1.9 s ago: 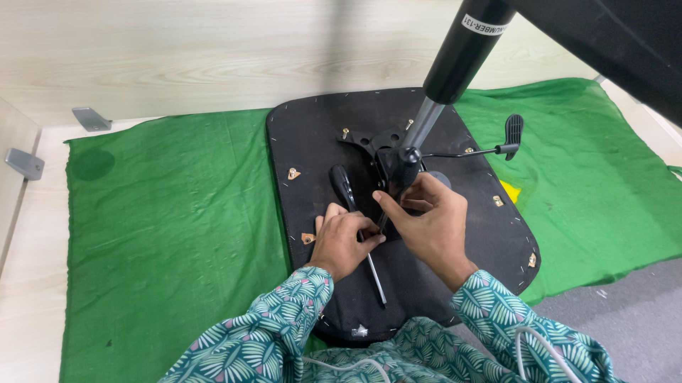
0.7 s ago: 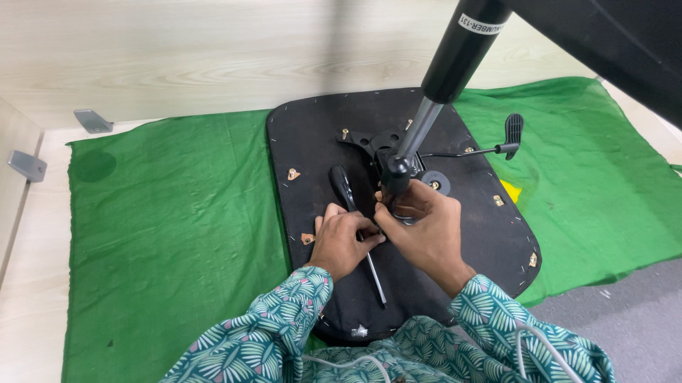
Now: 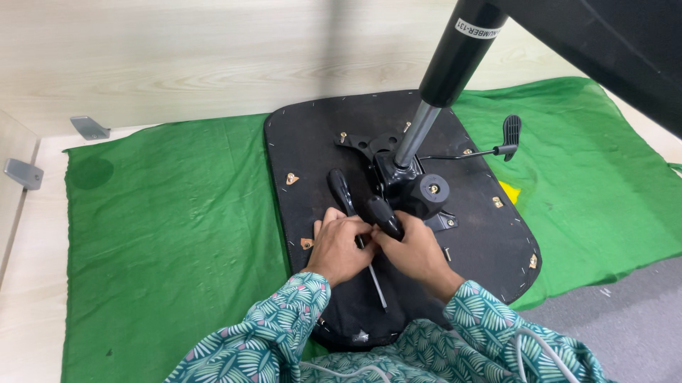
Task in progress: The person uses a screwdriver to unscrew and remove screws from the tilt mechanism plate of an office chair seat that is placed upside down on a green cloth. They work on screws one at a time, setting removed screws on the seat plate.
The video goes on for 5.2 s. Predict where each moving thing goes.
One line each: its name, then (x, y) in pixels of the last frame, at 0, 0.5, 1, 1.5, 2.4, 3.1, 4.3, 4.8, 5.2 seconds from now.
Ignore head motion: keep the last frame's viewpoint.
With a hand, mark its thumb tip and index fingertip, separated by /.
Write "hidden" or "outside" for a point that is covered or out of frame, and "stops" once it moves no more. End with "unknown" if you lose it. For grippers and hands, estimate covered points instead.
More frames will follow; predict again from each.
black-handled screwdriver: (390, 222) (397, 227) (400, 226) (401, 226) (387, 214) (401, 186) (379, 192) (409, 193) (402, 196)
right hand: (376, 231)/(380, 229) (382, 232)/(381, 239) (384, 231)/(382, 238) (384, 232)/(381, 239) (377, 225)/(374, 226) (373, 189)/(384, 202) (363, 205)/(371, 194) (390, 198)/(390, 190) (378, 208)/(391, 195)

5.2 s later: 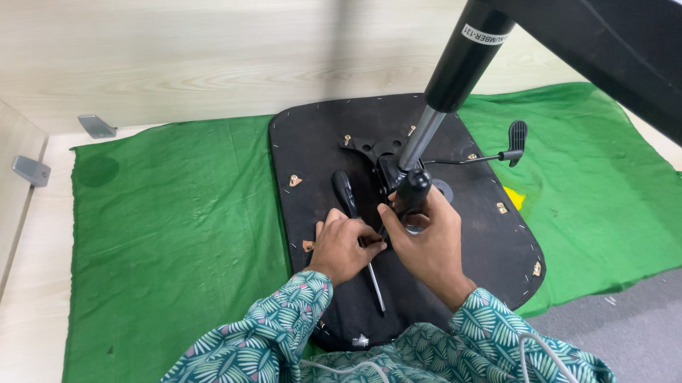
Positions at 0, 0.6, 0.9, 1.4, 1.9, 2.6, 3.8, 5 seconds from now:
black-handled screwdriver: (407, 198) (419, 202) (416, 201) (413, 195) (413, 199) (419, 199) (394, 214) (402, 229)
right hand: (382, 210)/(396, 198) (394, 213)/(400, 201) (393, 209)/(401, 204) (392, 207)/(404, 194) (391, 215)/(395, 198) (391, 202)/(401, 199) (382, 223)/(382, 220) (388, 236)/(387, 241)

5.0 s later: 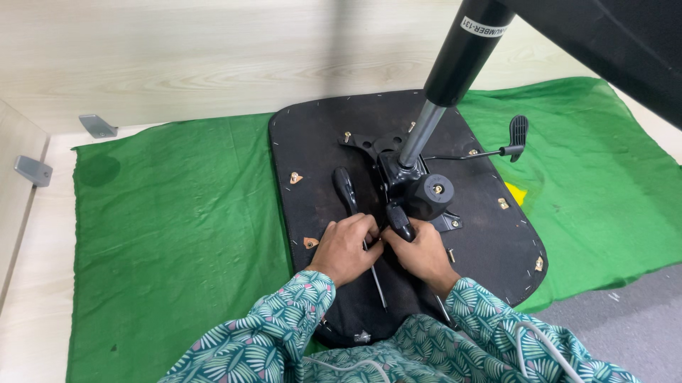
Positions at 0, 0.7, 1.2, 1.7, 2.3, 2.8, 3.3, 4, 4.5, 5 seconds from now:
black-handled screwdriver: (402, 226) (401, 225) (401, 226) (401, 226) (401, 226) (402, 226) (402, 226) (402, 226) (400, 219) (406, 181)
right hand: (387, 232)/(387, 238) (387, 232)/(385, 238) (386, 232)/(384, 237) (386, 233)/(384, 236) (386, 232)/(384, 237) (387, 232)/(384, 236) (387, 231)/(384, 236) (387, 232)/(384, 236) (386, 228)/(385, 216) (390, 189)/(389, 171)

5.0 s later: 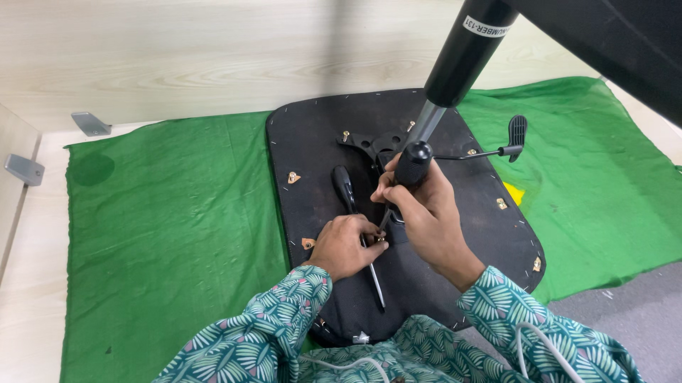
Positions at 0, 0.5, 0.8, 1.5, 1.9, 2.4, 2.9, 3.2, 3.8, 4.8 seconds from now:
black-handled screwdriver: (406, 179) (402, 189) (400, 191) (405, 185) (404, 193) (400, 189) (420, 204) (408, 190) (411, 184) (395, 215)
right hand: (390, 187)/(389, 169) (386, 199)/(385, 184) (385, 204)/(384, 187) (388, 199)/(393, 178) (376, 201)/(397, 190) (381, 206)/(404, 203) (381, 211)/(405, 205) (385, 208)/(395, 197) (389, 202)/(393, 193) (386, 236)/(399, 245)

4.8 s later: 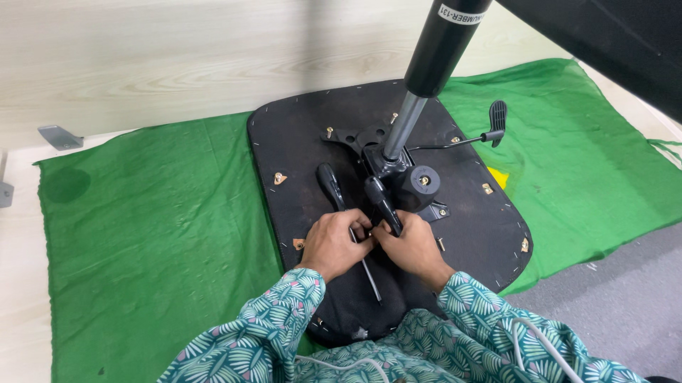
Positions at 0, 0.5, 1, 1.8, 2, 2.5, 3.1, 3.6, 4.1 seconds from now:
black-handled screwdriver: (385, 210) (384, 212) (382, 213) (384, 213) (386, 206) (392, 182) (403, 176) (398, 181) (401, 191)
right hand: (377, 230)/(391, 239) (376, 233)/(389, 239) (374, 233)/(387, 239) (372, 227)/(383, 241) (375, 217)/(380, 234) (374, 199)/(377, 199) (385, 184)/(383, 184) (386, 197)/(384, 177) (368, 199)/(384, 192)

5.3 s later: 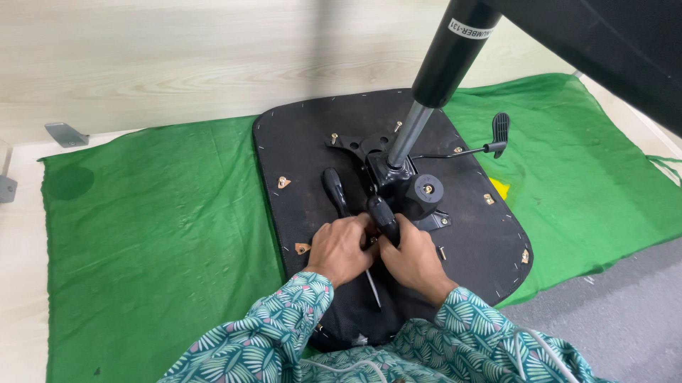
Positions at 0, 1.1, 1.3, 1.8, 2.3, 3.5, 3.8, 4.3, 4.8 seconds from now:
black-handled screwdriver: (386, 222) (389, 224) (389, 223) (390, 223) (391, 223) (408, 180) (413, 186) (408, 185) (405, 181)
right hand: (382, 234)/(386, 223) (381, 235)/(386, 233) (381, 234)/(386, 234) (382, 235)/(386, 234) (380, 236)/(385, 233) (391, 178)/(393, 180) (397, 187)/(397, 185) (394, 184)/(393, 186) (390, 182)/(387, 184)

